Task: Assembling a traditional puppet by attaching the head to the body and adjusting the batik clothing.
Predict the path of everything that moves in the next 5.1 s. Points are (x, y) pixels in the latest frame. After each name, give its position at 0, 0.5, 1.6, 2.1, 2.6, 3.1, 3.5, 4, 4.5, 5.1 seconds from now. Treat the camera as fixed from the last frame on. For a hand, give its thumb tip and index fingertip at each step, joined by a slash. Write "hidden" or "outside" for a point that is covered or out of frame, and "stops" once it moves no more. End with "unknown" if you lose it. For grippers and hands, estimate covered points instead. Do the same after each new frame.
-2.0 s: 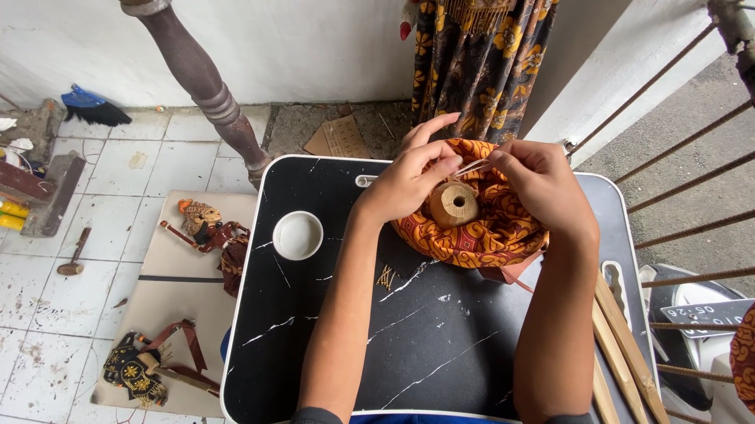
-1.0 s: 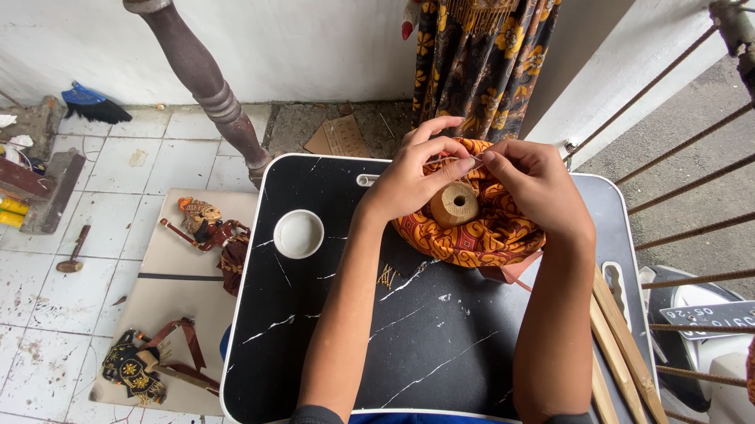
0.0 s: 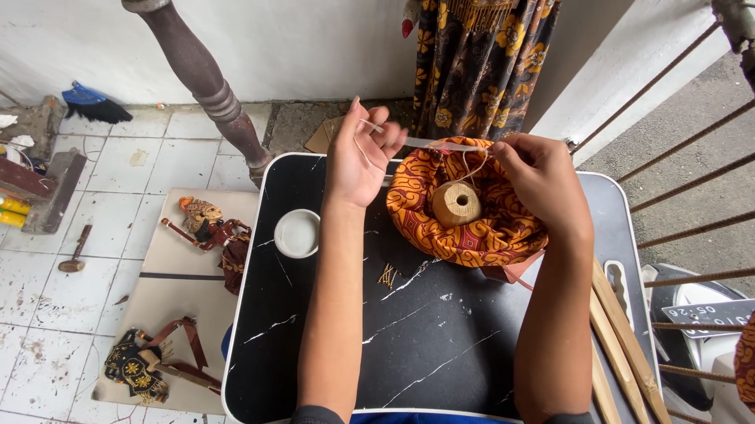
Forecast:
puppet body with orange batik skirt: (468, 206) (467, 204) (474, 211) (471, 213) (471, 213) (473, 213) (478, 223) stops
left hand: (353, 100)/(362, 126) (414, 137)/(399, 138) (438, 174)/(435, 178) (450, 134)/(453, 150) (463, 143)/(457, 165) (452, 147)/(447, 168) (450, 161)/(442, 178) (459, 144)/(467, 150) (469, 161)/(475, 145) (478, 171)/(478, 163)
right hand: (498, 147)/(488, 157) (508, 143)/(509, 135) (500, 188)/(494, 191) (494, 154)/(503, 185) (477, 158)/(491, 188) (478, 173)/(485, 196) (497, 177)/(497, 204) (500, 152)/(489, 167) (491, 167)/(482, 152) (483, 166)/(487, 160)

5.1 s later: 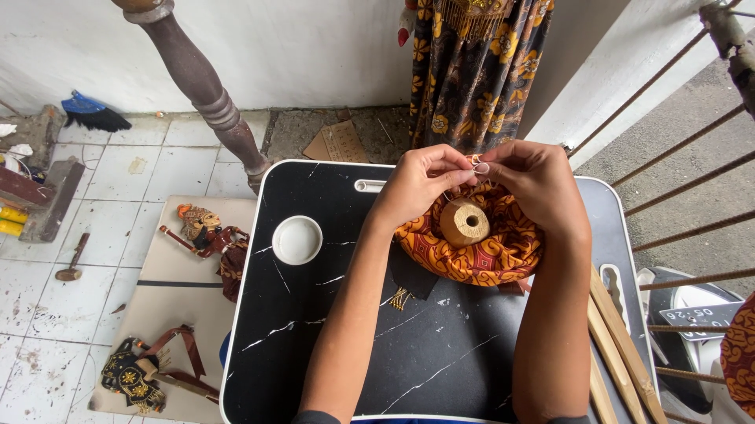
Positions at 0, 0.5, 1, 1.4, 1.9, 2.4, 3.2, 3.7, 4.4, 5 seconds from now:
left hand: (473, 176)/(473, 168) (469, 170)/(468, 159) (470, 177)/(469, 150) (462, 174)/(464, 154) (457, 172)/(460, 154) (449, 165)/(463, 161) (458, 174)/(464, 166) (435, 158)/(438, 159) (437, 200)/(432, 202) (418, 215)/(412, 220)
right hand: (479, 170)/(482, 165) (474, 171)/(474, 166) (477, 168)/(477, 163) (478, 167)/(475, 167) (473, 188)/(466, 183) (485, 176)/(473, 169) (484, 173)/(471, 165) (490, 161)/(488, 164) (494, 194)/(492, 197) (502, 191)/(503, 192)

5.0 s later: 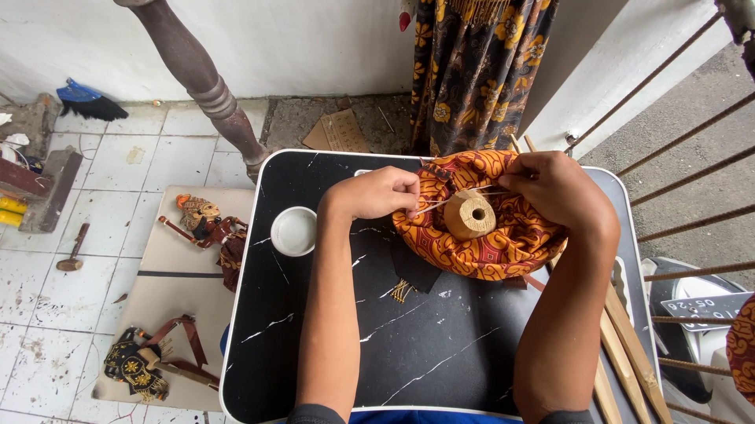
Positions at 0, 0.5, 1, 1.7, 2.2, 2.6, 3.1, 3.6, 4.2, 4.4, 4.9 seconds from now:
puppet body with orange batik skirt: (478, 216) (481, 216) (488, 215) (467, 171) (449, 120) (445, 116) (449, 123) (421, 119) (419, 122) (431, 120) (418, 104)
left hand: (420, 207)/(413, 213) (405, 209)/(404, 216) (461, 208)/(457, 170) (431, 173)/(438, 145) (386, 126)/(395, 102) (393, 127)/(399, 104) (403, 134)/(408, 108) (403, 136)/(406, 106) (406, 145)/(409, 110) (409, 147)/(412, 111) (418, 153)/(421, 113)
right hand: (506, 183)/(506, 185) (515, 182)/(516, 176) (526, 146)/(528, 137) (535, 130)/(546, 105) (519, 134)/(556, 103) (500, 164)/(533, 94) (474, 164)/(507, 97) (493, 176)/(499, 98) (516, 178)/(512, 149) (500, 167)/(499, 127) (481, 153)/(491, 86)

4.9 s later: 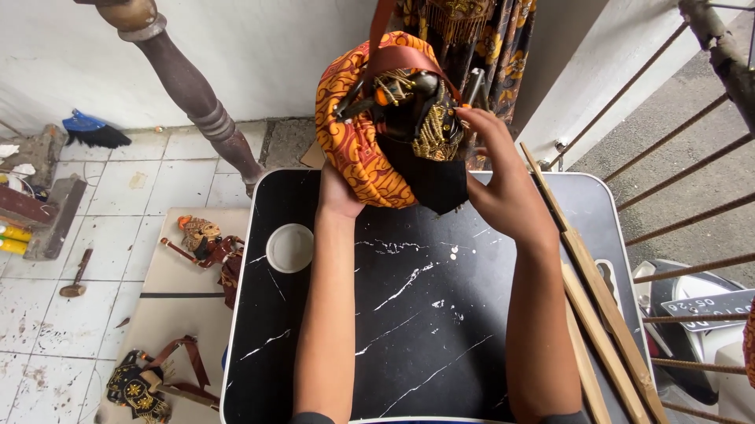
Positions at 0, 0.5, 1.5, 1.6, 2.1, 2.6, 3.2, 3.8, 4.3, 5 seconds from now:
puppet body with orange batik skirt: (395, 124) (424, 131) (443, 212) (442, 210) (435, 206) (424, 203) (428, 203) (423, 217) (415, 210) (428, 203)
left hand: (399, 169)/(401, 132) (404, 181)/(405, 140) (404, 223)/(431, 147) (400, 212)/(429, 148) (387, 199)/(414, 149) (422, 218)/(391, 156) (391, 215)/(409, 154) (403, 242)/(400, 165) (423, 180)/(418, 159) (449, 168)/(451, 157)
right hand: (453, 167)/(456, 106) (437, 168)/(482, 101) (450, 191)/(450, 166) (452, 194)/(443, 165) (471, 178)/(455, 140) (433, 232)/(437, 149) (476, 220)/(442, 171) (449, 238)/(437, 172) (427, 210)/(434, 158) (470, 160)/(468, 144)

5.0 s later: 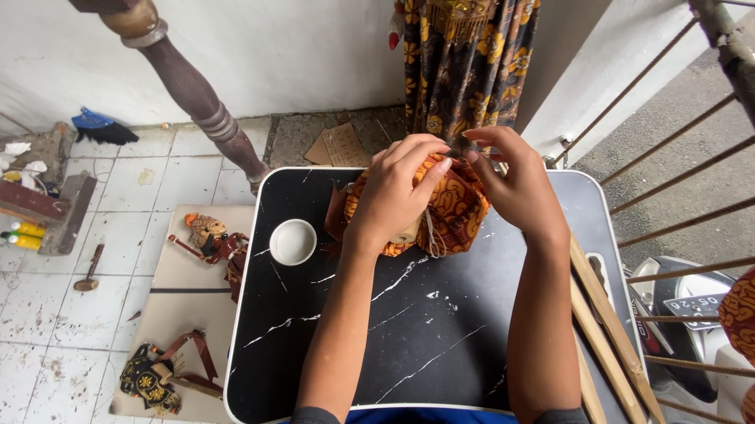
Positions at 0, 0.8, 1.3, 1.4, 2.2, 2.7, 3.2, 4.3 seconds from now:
puppet body with orange batik skirt: (432, 210) (432, 210) (432, 210) (432, 210) (432, 210) (420, 208) (417, 198) (423, 187)
tapered wooden rod: (595, 330) (595, 330) (652, 270) (646, 270) (663, 312) (485, 329) (436, 331) (420, 275)
left hand: (448, 163)/(450, 151) (547, 182)/(548, 173) (546, 183)/(547, 181) (544, 184)/(545, 182) (554, 163)/(557, 150) (431, 159)/(436, 120) (416, 204)/(393, 159) (406, 170)/(397, 152)
right hand: (469, 155)/(468, 138) (569, 192)/(566, 173) (558, 216)/(549, 200) (551, 222)/(545, 206) (537, 217)/(529, 210) (452, 204)/(442, 195) (426, 204)/(422, 198) (433, 193)/(428, 187)

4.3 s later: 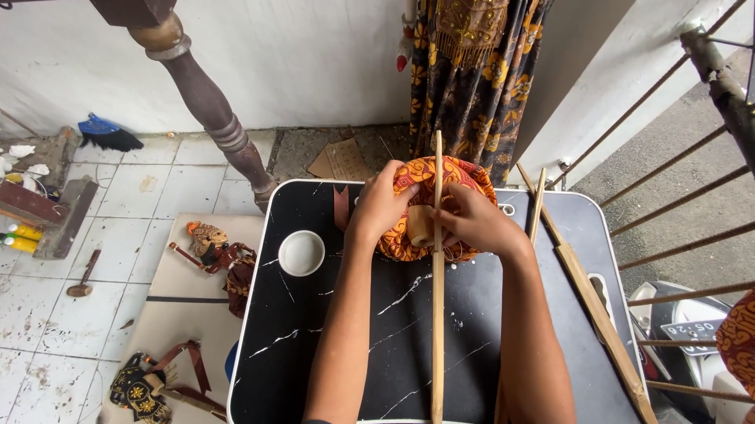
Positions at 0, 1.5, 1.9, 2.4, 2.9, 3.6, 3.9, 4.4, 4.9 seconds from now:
puppet body with orange batik skirt: (429, 206) (422, 183) (424, 188) (425, 187) (428, 185) (430, 183) (432, 181) (431, 177) (428, 183)
tapered wooden rod: (438, 289) (437, 316) (438, 322) (437, 322) (435, 321) (441, 324) (442, 328) (446, 334) (449, 329)
left hand: (416, 189)/(407, 171) (417, 195)/(404, 145) (400, 183)/(396, 147) (396, 183)/(395, 148) (424, 192)/(400, 148) (428, 195)/(401, 158) (428, 193)/(398, 158) (428, 190)/(402, 156) (423, 205)/(405, 164)
right hand: (442, 212)/(436, 206) (428, 238)/(428, 170) (433, 254)/(422, 189) (440, 250)/(428, 205) (439, 248)/(429, 222) (430, 255)/(426, 235) (432, 251)/(427, 231) (440, 244)/(427, 227) (439, 250)/(426, 238)

